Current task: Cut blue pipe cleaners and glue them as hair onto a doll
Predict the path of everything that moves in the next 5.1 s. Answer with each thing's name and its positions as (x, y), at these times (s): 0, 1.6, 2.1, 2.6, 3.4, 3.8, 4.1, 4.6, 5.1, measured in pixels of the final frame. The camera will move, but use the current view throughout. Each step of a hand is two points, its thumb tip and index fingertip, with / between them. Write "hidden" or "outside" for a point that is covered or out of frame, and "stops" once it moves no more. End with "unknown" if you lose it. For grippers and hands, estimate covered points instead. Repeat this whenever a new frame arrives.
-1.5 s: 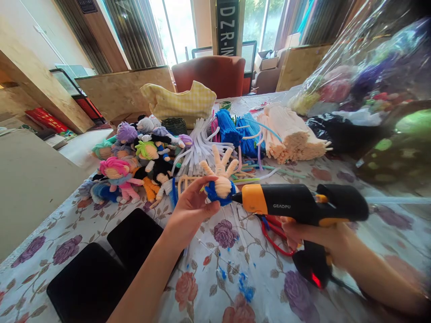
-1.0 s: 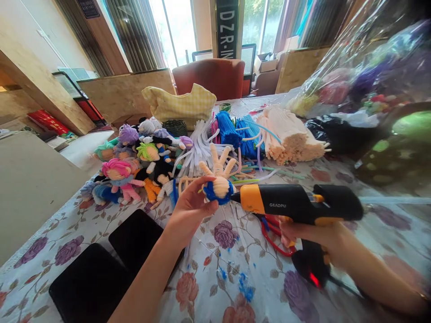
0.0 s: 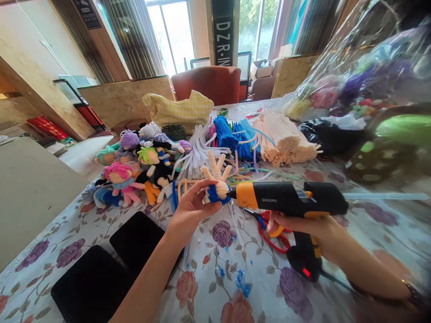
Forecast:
beige pipe cleaner doll with blue hair: (219, 185) (213, 182) (216, 186) (213, 187) (202, 179) (208, 181) (209, 183) (211, 187) (210, 187)
black and orange hot glue gun: (294, 205) (328, 182) stops
short blue pipe cleaner piece: hidden hidden hidden (243, 200) (213, 168) (209, 180) (208, 181) (210, 185) (212, 185)
left hand: (223, 203)/(217, 183) (217, 196)/(210, 179) (225, 212)/(213, 184) (225, 207)/(210, 184) (208, 195)/(196, 179) (216, 201)/(204, 180) (218, 202)/(206, 182) (221, 207)/(208, 183) (220, 205)/(208, 183)
right hand: (273, 217)/(276, 226) (305, 200)/(321, 213) (261, 223)/(262, 229) (238, 197)/(243, 203) (218, 169)/(216, 163) (217, 175)/(212, 180) (217, 170)/(207, 176) (211, 177)/(211, 184) (213, 177)/(214, 185)

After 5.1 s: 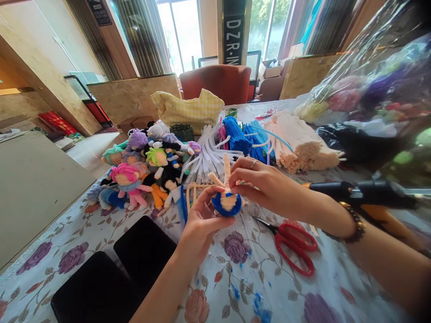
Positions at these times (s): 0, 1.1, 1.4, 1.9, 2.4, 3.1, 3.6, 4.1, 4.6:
beige pipe cleaner doll with blue hair: (227, 196) (220, 187) (219, 187) (220, 188) (216, 185) (213, 186) (212, 183) stops
left hand: (239, 218)/(224, 191) (229, 207)/(213, 184) (231, 207)/(212, 185) (232, 210)/(213, 186) (229, 210)/(208, 190) (227, 218)/(204, 196) (230, 207)/(206, 189) stops
right hand: (231, 186)/(231, 194) (233, 185)/(233, 192) (234, 187)/(232, 194) (236, 188)/(232, 194) (240, 176)/(235, 183) (233, 188)/(231, 194) (229, 189)/(232, 193) (228, 188)/(237, 200) (227, 193)/(233, 205)

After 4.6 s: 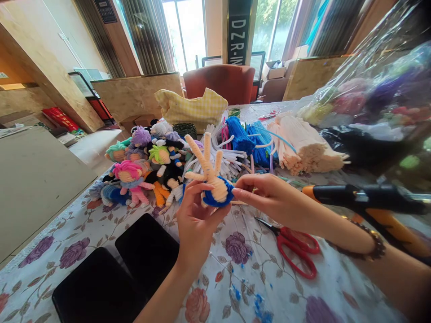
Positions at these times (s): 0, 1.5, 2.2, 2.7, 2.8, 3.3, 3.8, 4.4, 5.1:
beige pipe cleaner doll with blue hair: (214, 181) (208, 181) stops
left hand: (232, 205)/(212, 189) (228, 203)/(206, 189) (226, 200)/(203, 187) (225, 200)/(204, 190) (226, 200)/(205, 190) (227, 201)/(206, 192) (228, 201)/(207, 192) (226, 200)/(204, 188) (223, 196)/(203, 187)
right hand: (230, 192)/(236, 205) (232, 185)/(228, 184) (228, 189)/(219, 184) (228, 190)/(218, 186) (228, 191)/(218, 186) (230, 194)/(218, 190) (229, 193)/(218, 189) (230, 189)/(218, 188) (249, 186)/(243, 201)

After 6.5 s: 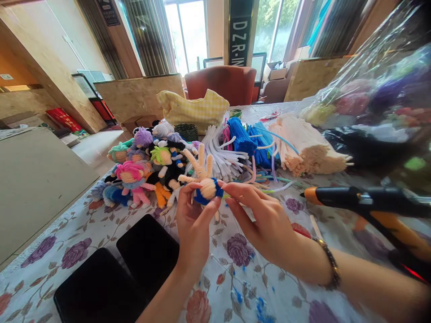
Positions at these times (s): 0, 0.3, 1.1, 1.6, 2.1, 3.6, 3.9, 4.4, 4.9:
beige pipe cleaner doll with blue hair: (205, 183) (204, 184) (208, 183) (210, 183) (210, 183) (228, 193) (239, 196) (239, 198) (243, 199)
left hand: (218, 196)/(202, 187) (218, 197)/(201, 188) (229, 200)/(207, 187) (236, 203)/(209, 190) (236, 203)/(209, 188) (251, 219)/(229, 194) (256, 227)/(245, 201) (258, 227)/(243, 199) (241, 203)/(243, 195)
right hand: (231, 201)/(219, 191) (229, 204)/(219, 190) (231, 186)/(228, 193) (223, 195)/(228, 210) (233, 184)/(232, 192) (256, 207)/(254, 211) (253, 211)/(247, 223) (270, 207)/(268, 221) (267, 206)/(263, 213)

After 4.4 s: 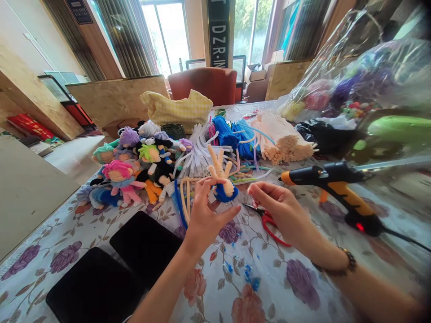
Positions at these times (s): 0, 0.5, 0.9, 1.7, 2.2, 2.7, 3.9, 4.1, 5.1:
beige pipe cleaner doll with blue hair: (224, 183) (226, 183) (225, 182) (223, 183) (222, 183) (223, 187) (218, 194) (220, 194) (219, 198)
left hand: (241, 205)/(226, 184) (224, 186)/(227, 181) (218, 185)/(227, 181) (217, 184)/(223, 181) (211, 182)/(218, 180) (218, 185)/(222, 186) (236, 200)/(226, 195) (238, 201)/(229, 196) (233, 198)/(231, 187)
right hand: (248, 186)/(248, 200) (245, 186)/(243, 193) (225, 191)/(222, 192) (229, 191)/(226, 194) (238, 187)/(236, 187) (237, 184)/(239, 189) (235, 197)/(235, 207) (237, 191)/(243, 203) (235, 191)/(230, 195)

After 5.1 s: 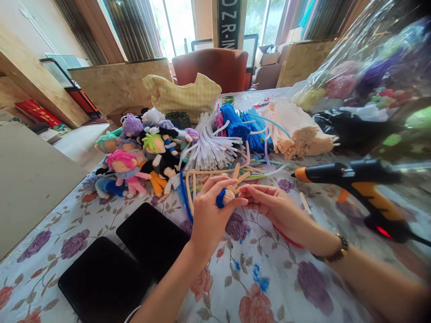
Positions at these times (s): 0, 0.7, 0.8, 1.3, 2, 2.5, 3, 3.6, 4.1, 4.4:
long blue pipe cleaner: (185, 197) (185, 197) (185, 197) (185, 197) (185, 197) (185, 197) (185, 197) (174, 189) (194, 154) (261, 156)
left hand: (244, 195)/(241, 183) (231, 190)/(238, 192) (228, 188)/(234, 192) (232, 187)/(235, 188) (245, 194)/(242, 200) (267, 236)/(268, 243) (265, 236)/(261, 237) (242, 228)/(260, 225) (254, 230)/(260, 230) (269, 242)/(269, 243)
right hand: (246, 188)/(240, 191) (251, 188)/(232, 196) (251, 188)/(231, 195) (253, 187)/(234, 192) (254, 178)/(251, 193) (297, 141)/(295, 166) (203, 180)/(202, 183) (184, 214)/(191, 230) (194, 197)/(186, 202) (232, 186)/(219, 185)

